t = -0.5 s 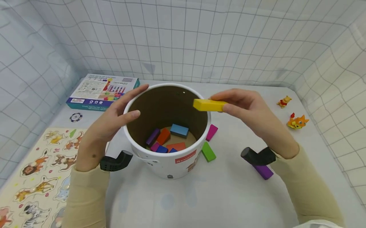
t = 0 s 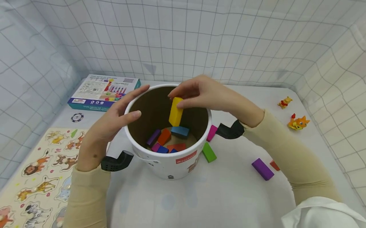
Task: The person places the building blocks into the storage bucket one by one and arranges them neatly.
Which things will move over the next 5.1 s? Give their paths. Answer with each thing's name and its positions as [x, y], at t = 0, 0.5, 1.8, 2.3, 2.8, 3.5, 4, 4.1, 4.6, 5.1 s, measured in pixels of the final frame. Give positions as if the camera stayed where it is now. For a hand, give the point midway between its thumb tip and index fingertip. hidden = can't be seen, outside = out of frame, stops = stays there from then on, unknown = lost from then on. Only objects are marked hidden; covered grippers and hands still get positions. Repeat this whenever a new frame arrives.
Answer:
yellow rectangular block: [176, 111] [168, 142] stops
magenta rectangular block: [212, 133] [212, 133] [217, 127] [209, 92] [173, 110] [151, 148] stops
green rectangular block: [209, 152] [209, 152] [209, 152] [209, 152] [209, 152] [209, 152] [209, 152] [209, 152] [213, 147] [229, 107]
right hand: [168, 102] [179, 90] [208, 126] [209, 92] [165, 106] [211, 103] [202, 147] [201, 151] [205, 147] [221, 107]

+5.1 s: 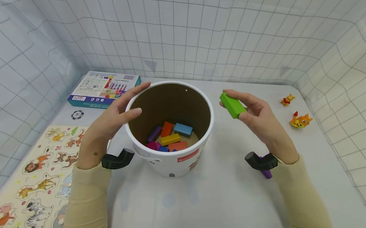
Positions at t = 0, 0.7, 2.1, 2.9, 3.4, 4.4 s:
green rectangular block: [233, 105] [176, 100] [169, 139] stops
orange triangular block: hidden hidden [277, 165] [255, 118] [185, 100] [186, 137]
right hand: [224, 104] [176, 97] [264, 163] [250, 117] [180, 99] [261, 152]

